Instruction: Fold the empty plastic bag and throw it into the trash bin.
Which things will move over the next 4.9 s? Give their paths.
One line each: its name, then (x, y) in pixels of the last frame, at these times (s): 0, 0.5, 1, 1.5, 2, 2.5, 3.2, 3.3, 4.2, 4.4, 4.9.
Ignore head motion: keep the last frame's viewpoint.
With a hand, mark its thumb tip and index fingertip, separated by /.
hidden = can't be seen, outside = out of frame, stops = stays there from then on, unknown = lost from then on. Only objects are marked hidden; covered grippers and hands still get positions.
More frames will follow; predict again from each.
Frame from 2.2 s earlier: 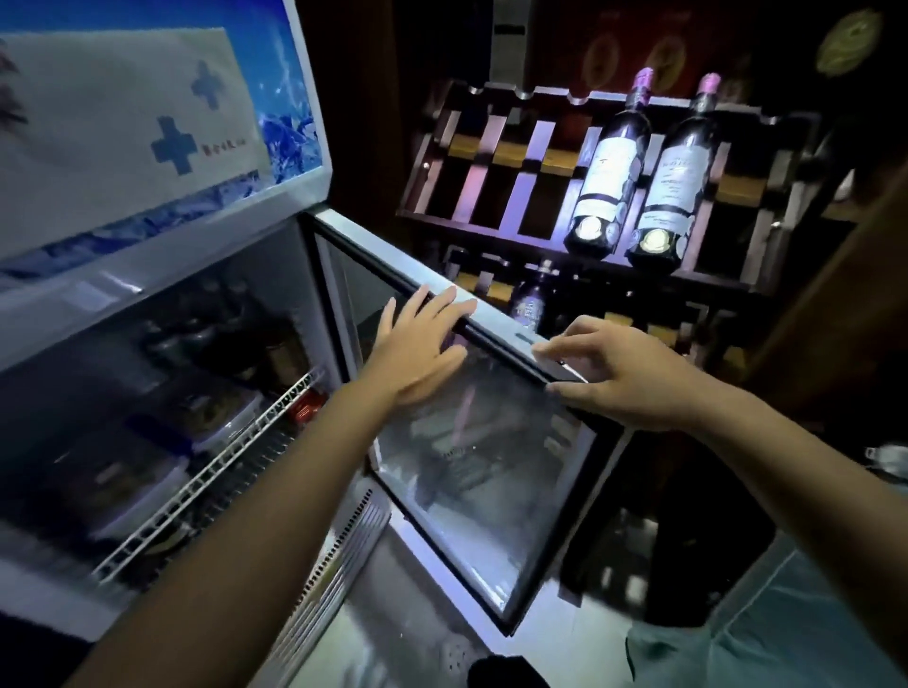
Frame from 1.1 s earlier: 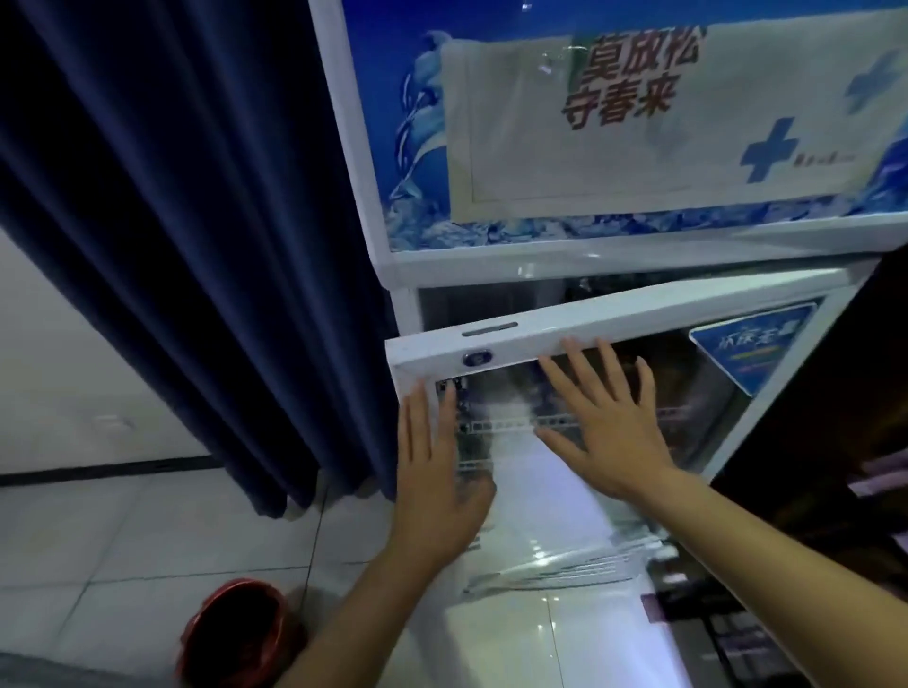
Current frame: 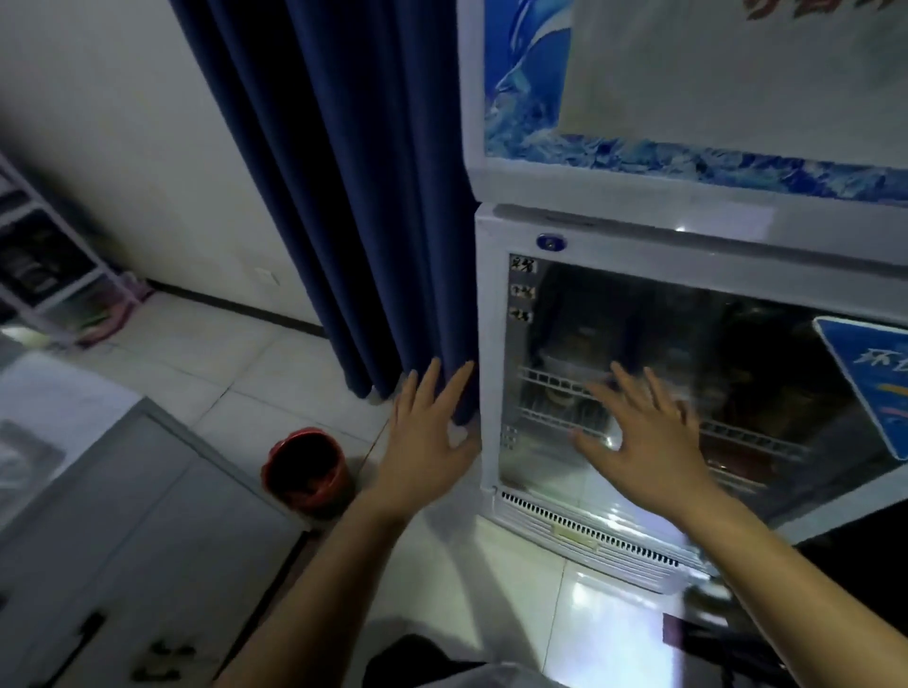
left hand: (477, 427)/(463, 357) (164, 605)/(109, 542) outside outside outside outside outside outside outside outside outside
right hand: (570, 429)/(583, 378) (243, 549)/(250, 480) (8, 570)/(34, 503) outside outside outside outside outside outside outside outside

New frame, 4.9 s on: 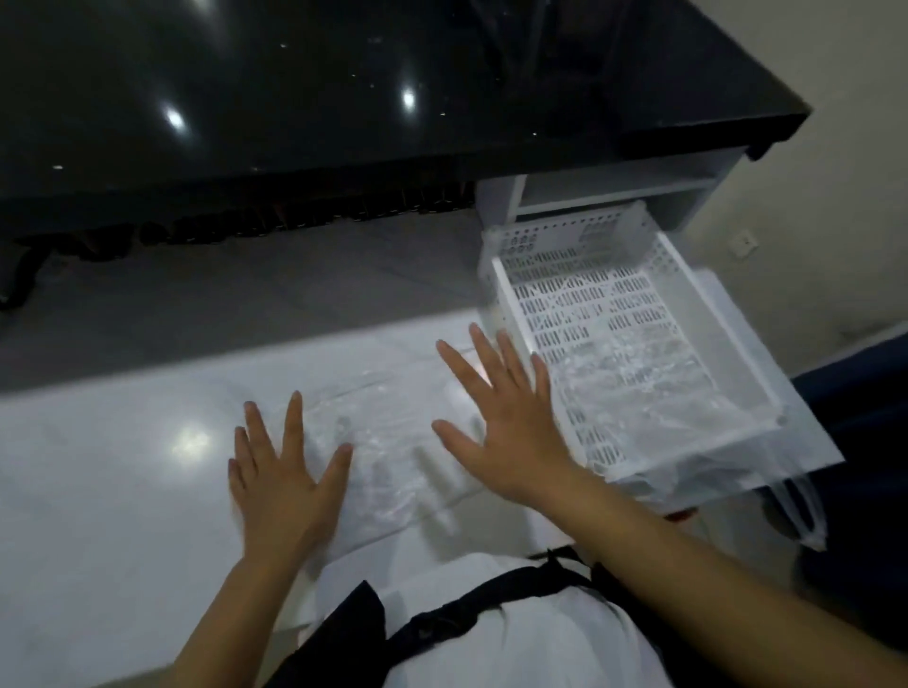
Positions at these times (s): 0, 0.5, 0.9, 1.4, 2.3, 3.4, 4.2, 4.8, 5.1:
clear plastic bag: (376, 454) (358, 429) (358, 429) hidden hidden hidden hidden hidden hidden
clear plastic bag: (655, 404) (655, 404) (649, 391) (600, 404) (368, 454) (376, 447) (348, 456) (349, 445) (337, 452)
left hand: (346, 443)/(293, 395) (603, 370)/(609, 326) (597, 343)/(612, 313) (519, 380)/(499, 329) (284, 499)/(244, 458) (347, 520)/(351, 434) (328, 439)/(293, 400) (319, 481)/(280, 437) (344, 554)/(338, 493)
right hand: (431, 419)/(438, 343) (720, 464)/(704, 426) (757, 461)/(759, 407) (653, 367)/(646, 365) (370, 371)/(362, 333) (499, 471)/(468, 408) (356, 440)/(368, 385) (374, 410)/(367, 361) (385, 483)/(364, 425)

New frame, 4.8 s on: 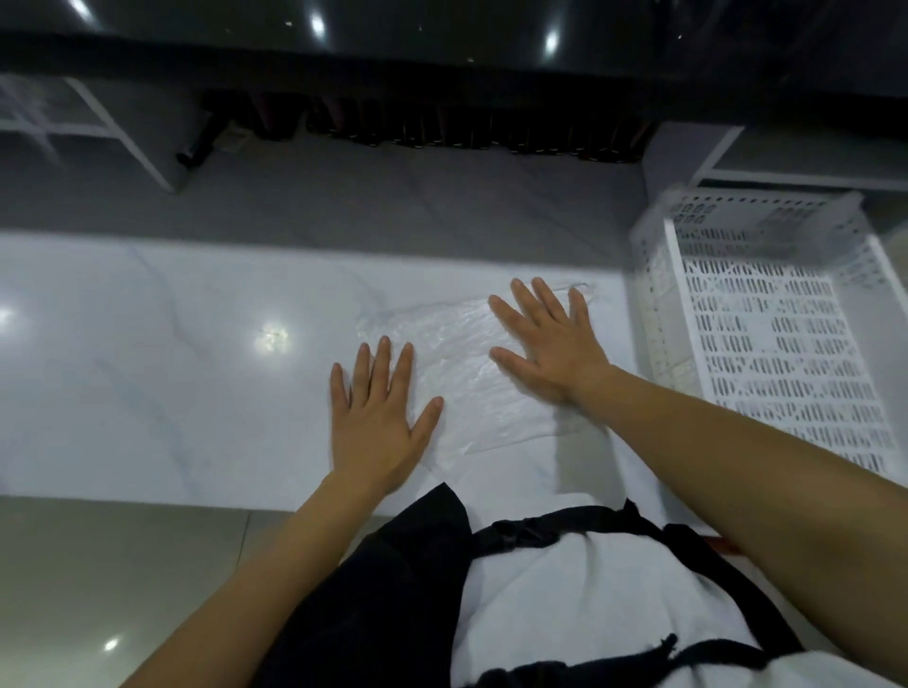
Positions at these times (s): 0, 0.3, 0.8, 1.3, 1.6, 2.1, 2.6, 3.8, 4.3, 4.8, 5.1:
clear plastic bag: (465, 372) (460, 374) (470, 368) (468, 355) (459, 337) (449, 320) (455, 310) (441, 346) (451, 324) (479, 346) (466, 354)
left hand: (432, 397)/(403, 346) (445, 470)/(449, 413) (402, 427)/(421, 405) (412, 378)/(404, 343) (447, 361)/(399, 289) (403, 306)/(384, 263) (451, 316)/(438, 283) (389, 349)/(332, 299) (417, 270)/(449, 293) (467, 354)/(459, 312) (450, 357)/(439, 315)
right hand: (496, 345)/(497, 295) (502, 416)/(490, 355) (544, 424)/(532, 412) (528, 338)/(525, 348) (508, 313)/(519, 327) (489, 280)/(497, 291) (457, 300)/(454, 265) (468, 365)/(464, 321) (443, 344)/(434, 313) (493, 318)/(487, 283) (483, 354)/(484, 314)

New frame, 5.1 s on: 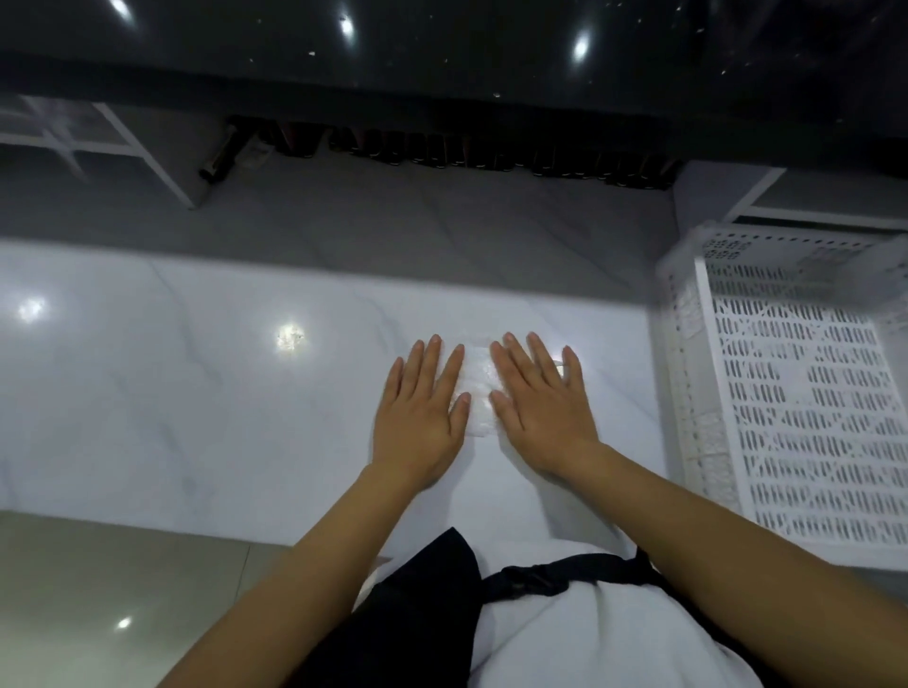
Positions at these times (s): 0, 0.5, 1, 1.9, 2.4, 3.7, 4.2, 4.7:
clear plastic bag: (480, 389) (463, 393) (474, 414) (655, 622) outside outside outside (797, 537)
left hand: (463, 392)/(453, 346) (427, 398)/(402, 353) (454, 429)/(461, 381) (607, 645)/(648, 612) outside outside outside (818, 602)/(798, 564)
right hand: (497, 389)/(500, 346) (489, 404)/(500, 350) (478, 442)/(483, 371) (701, 649)/(701, 625) outside outside outside (892, 656)/(885, 633)

